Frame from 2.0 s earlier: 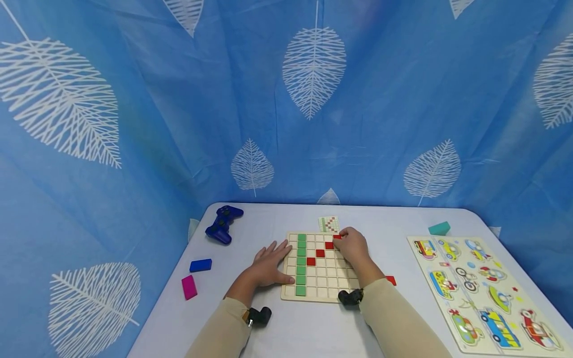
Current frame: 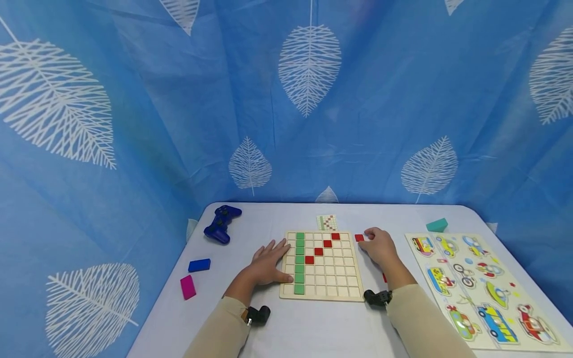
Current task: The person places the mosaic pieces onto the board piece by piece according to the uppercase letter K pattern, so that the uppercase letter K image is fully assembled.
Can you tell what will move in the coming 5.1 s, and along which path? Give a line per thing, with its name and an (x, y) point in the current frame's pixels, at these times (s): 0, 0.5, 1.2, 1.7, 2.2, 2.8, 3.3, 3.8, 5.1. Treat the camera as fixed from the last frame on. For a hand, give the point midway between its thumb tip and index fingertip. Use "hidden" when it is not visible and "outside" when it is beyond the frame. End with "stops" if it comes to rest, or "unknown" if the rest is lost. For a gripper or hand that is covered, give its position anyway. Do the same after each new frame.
red square mosaic tile: (359, 238) (359, 237) (360, 237) (345, 241) (323, 262) (320, 270) stops
right hand: (365, 239) (363, 240) (365, 241) (347, 243) (325, 264) (324, 272) (325, 273) (323, 271) (390, 277)

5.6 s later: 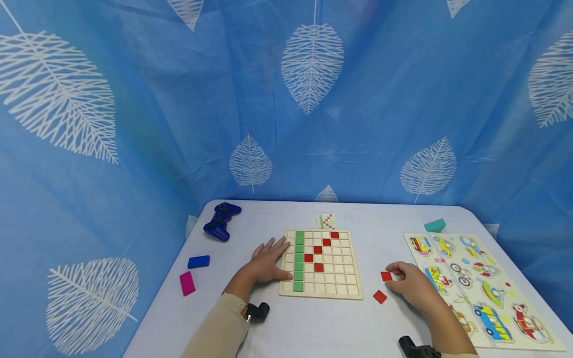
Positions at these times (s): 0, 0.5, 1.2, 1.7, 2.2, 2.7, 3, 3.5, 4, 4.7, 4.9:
red square mosaic tile: (387, 275) (386, 275) (346, 271) (334, 277) stops
right hand: (389, 278) (389, 279) (349, 275) (337, 282) (334, 281) (332, 280) (332, 280) (333, 280) (355, 276) (377, 301) (377, 301)

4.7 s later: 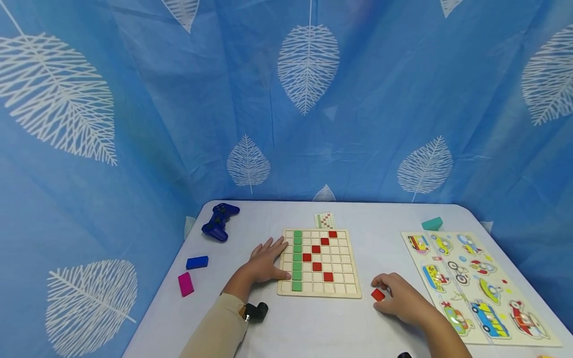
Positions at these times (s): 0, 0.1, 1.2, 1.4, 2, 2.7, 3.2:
red square mosaic tile: (378, 295) (378, 295) (377, 295) (376, 292) (344, 287) stops
right hand: (375, 300) (375, 300) (379, 300) (377, 298) (346, 290) stops

